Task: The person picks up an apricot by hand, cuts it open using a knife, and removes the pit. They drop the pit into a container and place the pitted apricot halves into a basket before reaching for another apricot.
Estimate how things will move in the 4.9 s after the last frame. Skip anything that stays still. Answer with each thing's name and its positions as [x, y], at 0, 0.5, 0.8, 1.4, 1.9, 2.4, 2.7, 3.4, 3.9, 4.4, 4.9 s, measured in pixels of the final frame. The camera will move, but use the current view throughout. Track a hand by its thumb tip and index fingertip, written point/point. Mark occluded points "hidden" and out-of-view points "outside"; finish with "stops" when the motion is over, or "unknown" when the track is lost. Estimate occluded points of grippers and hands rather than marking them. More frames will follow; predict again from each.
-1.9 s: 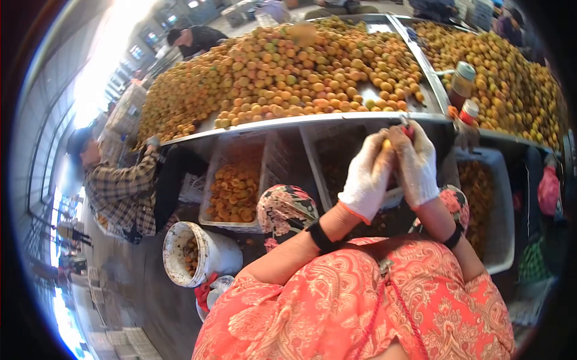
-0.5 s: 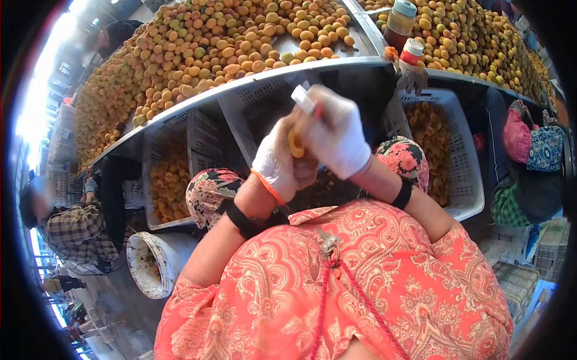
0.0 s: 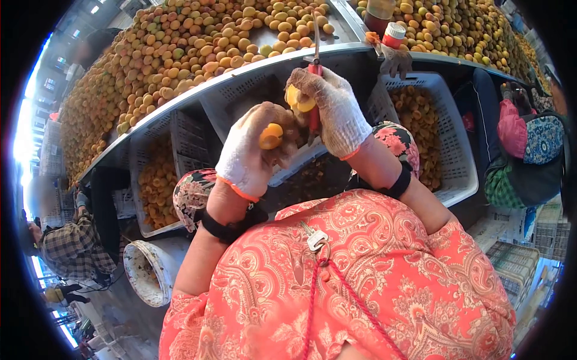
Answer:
red-handled curved knife: [315, 68] [291, 71] [347, 52] [364, 91] [362, 83] [343, 92] [320, 101] [294, 120] [276, 133] [300, 121] [307, 113]
apricot: [272, 136] [280, 127] [260, 124] [265, 129] [265, 140] [261, 142] [259, 133] [255, 129] [235, 119] [132, 190] hidden
left hand: [258, 103]/[287, 115] [277, 102]/[292, 94] [256, 108]/[271, 100] [268, 123]/[271, 98] [276, 143]/[278, 115] [272, 142]/[286, 120] [259, 121]/[284, 103] [234, 110]/[251, 112] [242, 123]/[230, 104] [137, 189]/[126, 184] [180, 72]/[182, 65]
right hand: [298, 72]/[294, 82] [278, 81]/[282, 89] [323, 56]/[317, 57] [299, 82]/[297, 84] [310, 73]/[311, 111] [321, 72]/[318, 96] [317, 73]/[312, 93] [273, 126]/[282, 122] [253, 135]/[263, 129] [273, 127]/[282, 135] [295, 126]/[296, 124]

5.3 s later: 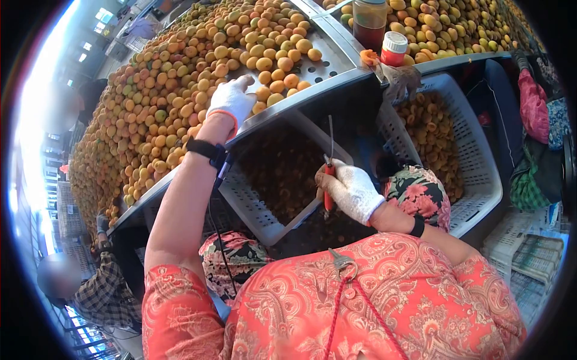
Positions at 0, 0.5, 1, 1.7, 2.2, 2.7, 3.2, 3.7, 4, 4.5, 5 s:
red-handled curved knife: [329, 164] [334, 155] [282, 235] [256, 240] [244, 232] [252, 245] [243, 206] [191, 238] [186, 247] [175, 263] [170, 308]
apricot: hidden [259, 98] [236, 222] [208, 233] [211, 227] [211, 217] [241, 226] [205, 266] [194, 280] [200, 304] [208, 326]
left hand: [253, 95]/[251, 82] [247, 97]/[259, 83] [247, 243]/[237, 200] [198, 237]/[212, 223] [212, 238]/[215, 216] [192, 221]/[217, 208] [244, 251]/[233, 219] [179, 261]/[196, 267] [170, 269]/[185, 261] [176, 297]/[183, 285] [176, 296]/[189, 301]
right hand: [319, 177]/[320, 180] [328, 172]/[325, 170] [278, 254]/[289, 244] [253, 258]/[261, 246] [249, 251]/[248, 240] [251, 255]/[257, 239] [240, 225]/[233, 208] [189, 249]/[196, 238] [174, 287]/[179, 273] [178, 274]/[177, 259] [180, 319]/[173, 310]

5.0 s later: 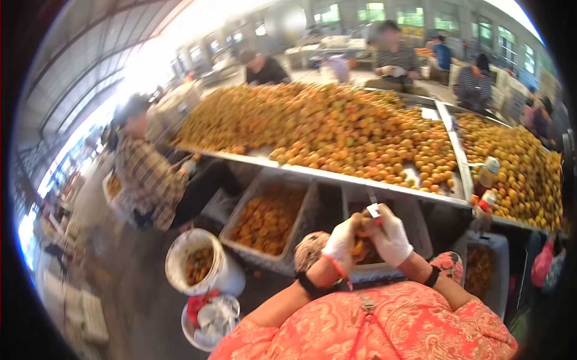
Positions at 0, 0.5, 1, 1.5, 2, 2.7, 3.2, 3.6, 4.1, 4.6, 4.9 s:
red-handled curved knife: [374, 211] [385, 215] [402, 218] [409, 216] [418, 229] [421, 230] [425, 229] [433, 217] [420, 214] [417, 222] [411, 225]
apricot: [361, 245] [378, 248] [391, 240] [389, 240] [274, 217] hidden hidden hidden hidden hidden hidden
apricot: hidden hidden hidden hidden hidden hidden hidden [403, 179] [410, 210] [397, 200] [395, 199]
left hand: [363, 215]/[365, 224] [374, 210]/[383, 226] [392, 221]/[396, 228] [390, 232]/[390, 236] [277, 192]/[265, 195] [389, 174]/[387, 169] [396, 176]/[397, 170] [399, 184]/[407, 175] [412, 219]/[414, 201] [399, 210]/[399, 192] [398, 206]/[397, 191]
right hand: [366, 222]/[366, 215] [385, 226]/[387, 218] [399, 226]/[401, 225] [399, 220]/[399, 227] [411, 233]/[410, 236] [417, 234]/[416, 239] [421, 230]/[419, 235] [430, 217]/[426, 222] [414, 219]/[413, 224] [413, 228]/[413, 234] [408, 231]/[409, 235]

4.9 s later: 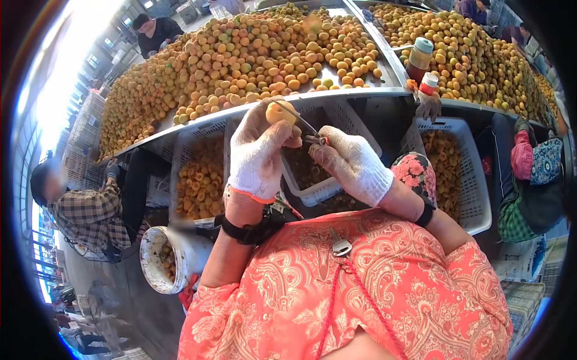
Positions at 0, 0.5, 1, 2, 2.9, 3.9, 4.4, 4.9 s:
red-handled curved knife: [318, 139] [320, 135] [322, 131] hidden [279, 94] [283, 106] [313, 111] [311, 121]
apricot: [280, 113] [288, 106] [299, 104] [233, 143] [270, 119] [254, 160] [296, 131] [305, 147]
left hand: [285, 122]/[282, 101] [287, 110]/[290, 94] [282, 103]/[299, 96] [231, 143]/[238, 132] [261, 140]/[257, 123] [253, 146]/[269, 150] [290, 143]/[299, 138] [313, 158]/[309, 151]
right hand: [315, 149]/[323, 153] [314, 145]/[321, 144] [319, 144]/[325, 135] [261, 159]/[260, 149] [275, 106]/[269, 104] [314, 103]/[302, 107] [304, 117]/[304, 121] [305, 125]/[300, 134]

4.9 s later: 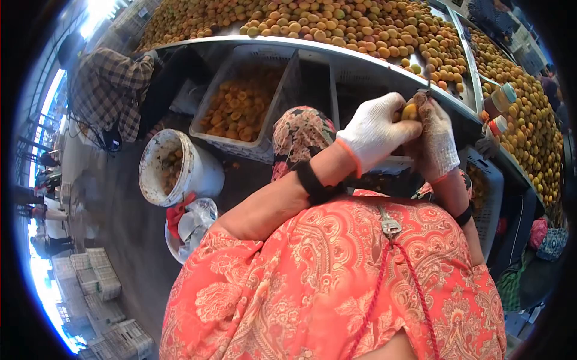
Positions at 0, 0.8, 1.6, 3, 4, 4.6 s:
red-handled curved knife: [426, 94] [484, 104] [479, 148] [459, 116] [442, 123] [450, 114]
apricot: [410, 112] [397, 103] [392, 111] hidden hidden hidden
left hand: [419, 127]/[412, 119] [404, 115]/[404, 90] [404, 124]/[407, 101] [376, 88]/[375, 80] [396, 50]/[401, 42] [430, 72]/[430, 62]
right hand: [419, 93]/[409, 99] [464, 93]/[451, 93] [449, 116]/[435, 125] [456, 92]/[444, 100] [436, 123]/[431, 127] [447, 117]/[442, 121]

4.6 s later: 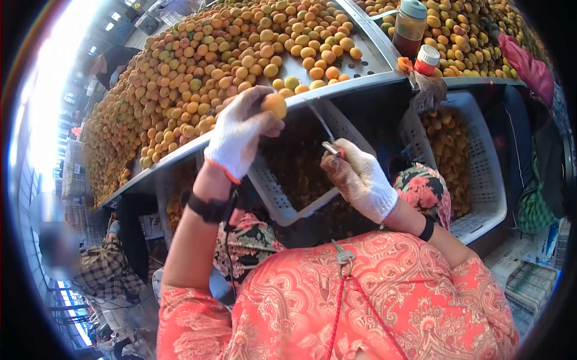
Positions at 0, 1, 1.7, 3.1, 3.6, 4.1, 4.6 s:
red-handled curved knife: [334, 148] [301, 207] [281, 220] hidden hidden hidden [179, 286]
apricot: [274, 106] [247, 187] [220, 206] [160, 312] [158, 294] [160, 284] [188, 301]
left hand: [273, 116]/[273, 93] [243, 213]/[241, 161] [246, 224]/[221, 196] [152, 316]/[150, 301] [153, 304]/[148, 276] [160, 296]/[164, 273] [200, 323]/[172, 299]
right hand: [330, 163]/[330, 165] [294, 223]/[307, 223] [279, 236]/[275, 227] [192, 310]/[193, 300] [199, 296]/[190, 271] [194, 287]/[192, 271] [182, 300]/[182, 275]

